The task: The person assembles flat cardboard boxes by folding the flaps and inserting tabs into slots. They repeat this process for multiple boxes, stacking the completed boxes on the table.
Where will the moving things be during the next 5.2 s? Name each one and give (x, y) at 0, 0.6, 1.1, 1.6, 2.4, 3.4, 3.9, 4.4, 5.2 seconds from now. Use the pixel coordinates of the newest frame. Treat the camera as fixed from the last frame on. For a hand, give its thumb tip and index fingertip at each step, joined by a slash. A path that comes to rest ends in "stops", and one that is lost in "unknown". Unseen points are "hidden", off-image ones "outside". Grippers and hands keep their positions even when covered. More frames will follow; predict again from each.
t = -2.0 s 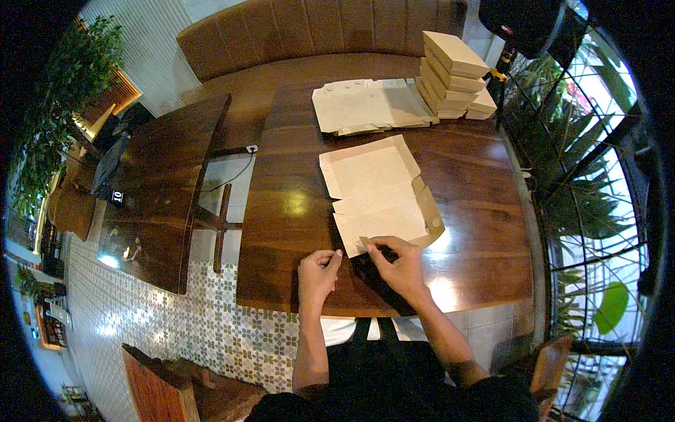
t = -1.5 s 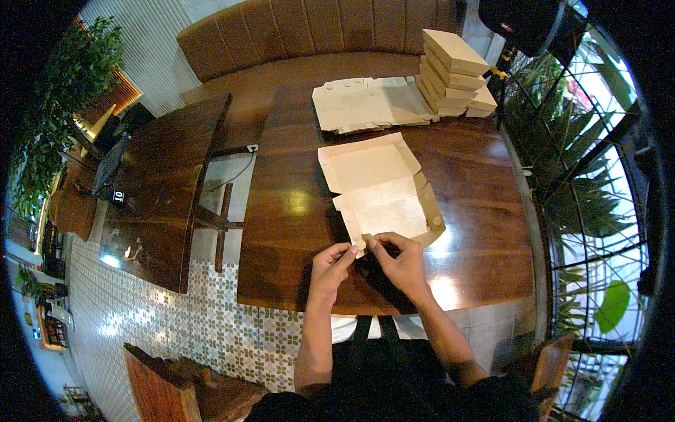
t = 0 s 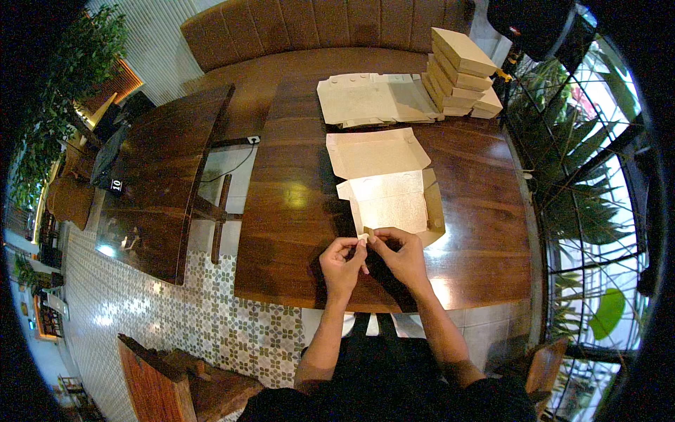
brown cardboard box with hinged lid: (385, 181) (385, 180) (384, 181) (380, 177) (372, 188) (402, 221) (403, 221) (407, 214) (420, 239)
left hand: (363, 241)/(361, 242) (367, 244)/(368, 242) (369, 248)/(370, 245) (368, 247)/(368, 244) (349, 242)/(345, 241) (349, 239)/(346, 248) (365, 241)/(365, 246) (367, 244)/(366, 239) (366, 247)/(362, 240)
right hand: (372, 239)/(373, 236) (370, 247)/(376, 241) (372, 249)/(377, 242) (375, 242)/(373, 238) (368, 241)/(370, 231) (374, 248)/(379, 242) (379, 265)/(382, 259) (388, 244)/(388, 244) (384, 245)/(392, 230)

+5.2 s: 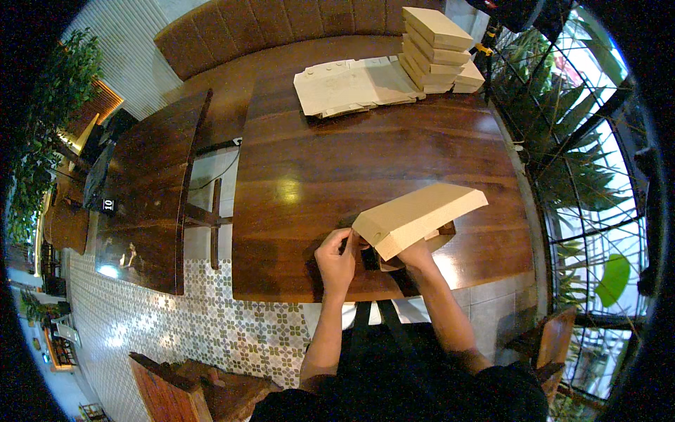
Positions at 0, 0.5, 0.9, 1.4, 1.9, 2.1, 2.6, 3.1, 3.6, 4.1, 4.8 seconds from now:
brown cardboard box with hinged lid: (413, 222) (401, 206) (395, 202) (380, 200) (373, 204) (375, 201) (381, 203) (385, 212) (389, 212) (385, 211) (333, 209)
left hand: (359, 235)/(354, 228) (353, 219)/(356, 231) (350, 219)/(358, 234) (344, 217)/(345, 217) (348, 244)/(341, 243) (355, 245)/(349, 245) (350, 239)/(351, 238) (347, 238)/(350, 238) (351, 240)/(354, 242) (359, 239)/(353, 240) (313, 229)/(293, 222)
right hand: (378, 231)/(385, 215) (369, 233)/(369, 235) (367, 231)/(367, 233) (361, 244)/(364, 242) (362, 224)/(365, 225) (338, 228)/(349, 225) (360, 230)/(360, 228) (363, 242)/(363, 239) (357, 239)/(363, 242) (361, 239)/(364, 243) (396, 226)/(398, 211)

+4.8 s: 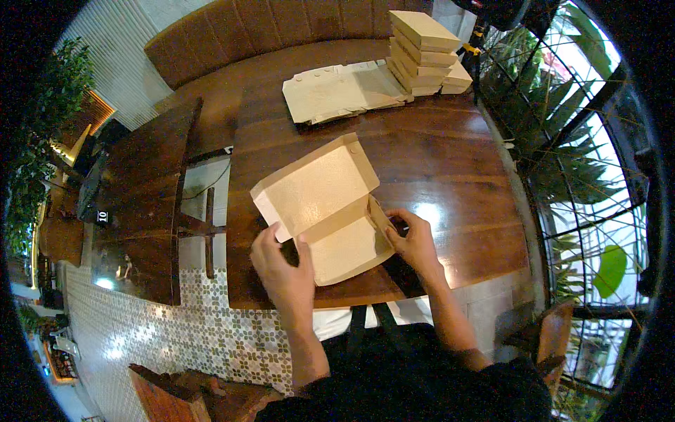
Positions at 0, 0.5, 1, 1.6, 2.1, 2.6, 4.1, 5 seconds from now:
brown cardboard box with hinged lid: (325, 215) (308, 214) (315, 225) (316, 230) (314, 235) (316, 232) (346, 215) (351, 217)
left hand: (306, 236)/(285, 230) (362, 204)/(356, 219) (365, 227)/(361, 230) (367, 227)/(364, 230) (368, 229)/(364, 228) (370, 231)/(368, 224) (293, 213)/(287, 208) (297, 211)/(293, 204)
right hand: (388, 229)/(389, 215) (385, 243)/(378, 227) (375, 227)/(375, 227) (374, 227)/(375, 228) (376, 233)/(373, 232) (373, 234)/(374, 227) (399, 204)/(405, 190) (406, 194)/(404, 191)

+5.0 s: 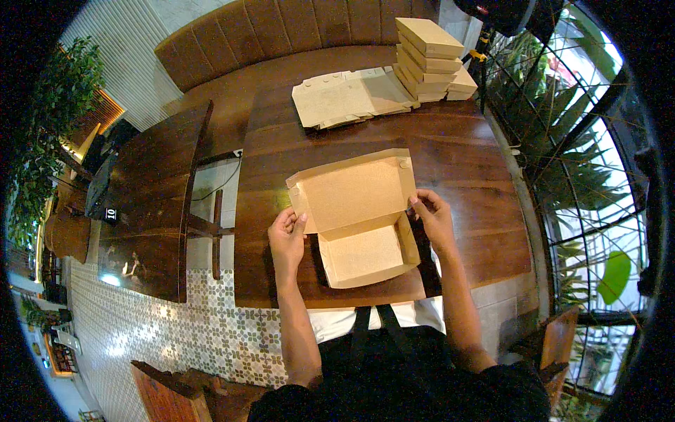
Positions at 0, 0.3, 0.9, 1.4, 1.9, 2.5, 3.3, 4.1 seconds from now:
brown cardboard box with hinged lid: (356, 219) (357, 220) (376, 231) (396, 217) stops
left hand: (304, 213)/(301, 207) (301, 209)/(299, 204) (320, 222)/(313, 212) (334, 235)/(331, 225) (340, 230)/(337, 225) (345, 228)/(340, 222) (351, 233)/(342, 230) (359, 241)/(350, 239)
right hand: (411, 198)/(409, 195) (412, 201)/(410, 199) (399, 219)/(405, 220) (353, 230)/(358, 225) (358, 228)/(362, 220) (355, 229)/(359, 222) (362, 234)/(360, 225) (365, 235)/(364, 229)

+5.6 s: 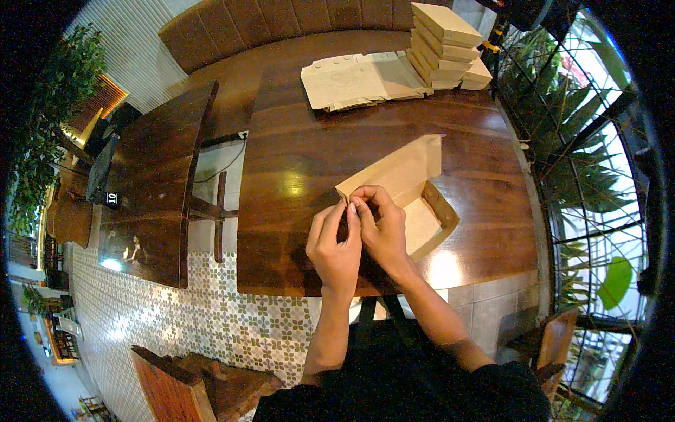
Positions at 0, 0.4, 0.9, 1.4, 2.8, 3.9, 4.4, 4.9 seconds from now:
brown cardboard box with hinged lid: (403, 196) (382, 204) (367, 208) (349, 214) (343, 216) (347, 212) (346, 214) (369, 205)
left hand: (350, 209)/(341, 201) (324, 200)/(319, 195) (308, 189)/(301, 183) (412, 189)/(408, 197) (395, 205)/(392, 198) (396, 211)/(390, 198) (400, 231)/(402, 204) (315, 206)/(308, 198)
right hand: (357, 201)/(354, 196) (374, 207)/(367, 198) (430, 178)/(440, 165) (415, 193)/(420, 184) (405, 200)/(408, 193) (399, 210)/(404, 202) (401, 207)/(410, 182) (424, 187)/(427, 168)

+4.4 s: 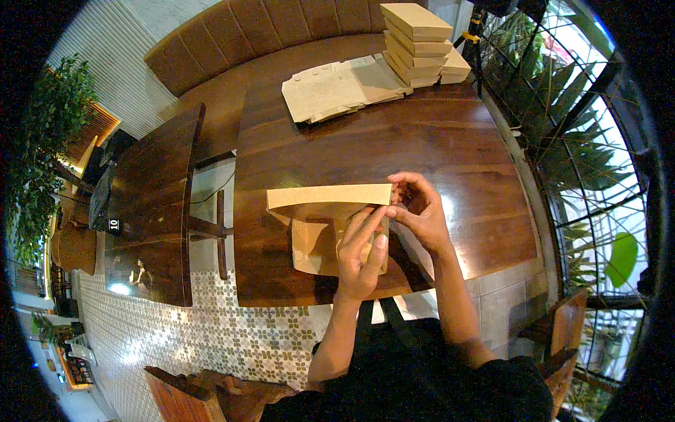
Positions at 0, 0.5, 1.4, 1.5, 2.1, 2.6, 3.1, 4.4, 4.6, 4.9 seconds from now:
brown cardboard box with hinged lid: (329, 224) (354, 212) (352, 204) (352, 203) (361, 218) (357, 210) (360, 199) (358, 191) (356, 184) (363, 180)
left hand: (382, 235)/(383, 208) (302, 217)/(295, 211) (306, 201)/(305, 205) (306, 202)/(306, 204) (300, 219)/(302, 209) (319, 229)/(312, 222) (329, 231)/(319, 222) (322, 226)/(305, 215) (359, 224)/(315, 210) (388, 218)/(344, 203)
right hand: (384, 211)/(391, 185) (406, 188)/(408, 168) (397, 190)/(402, 180) (398, 189)/(402, 178) (410, 200)/(406, 183) (404, 203)/(405, 200) (403, 202)/(405, 195) (405, 198)/(397, 191) (397, 206)/(379, 201) (394, 214)/(367, 209)

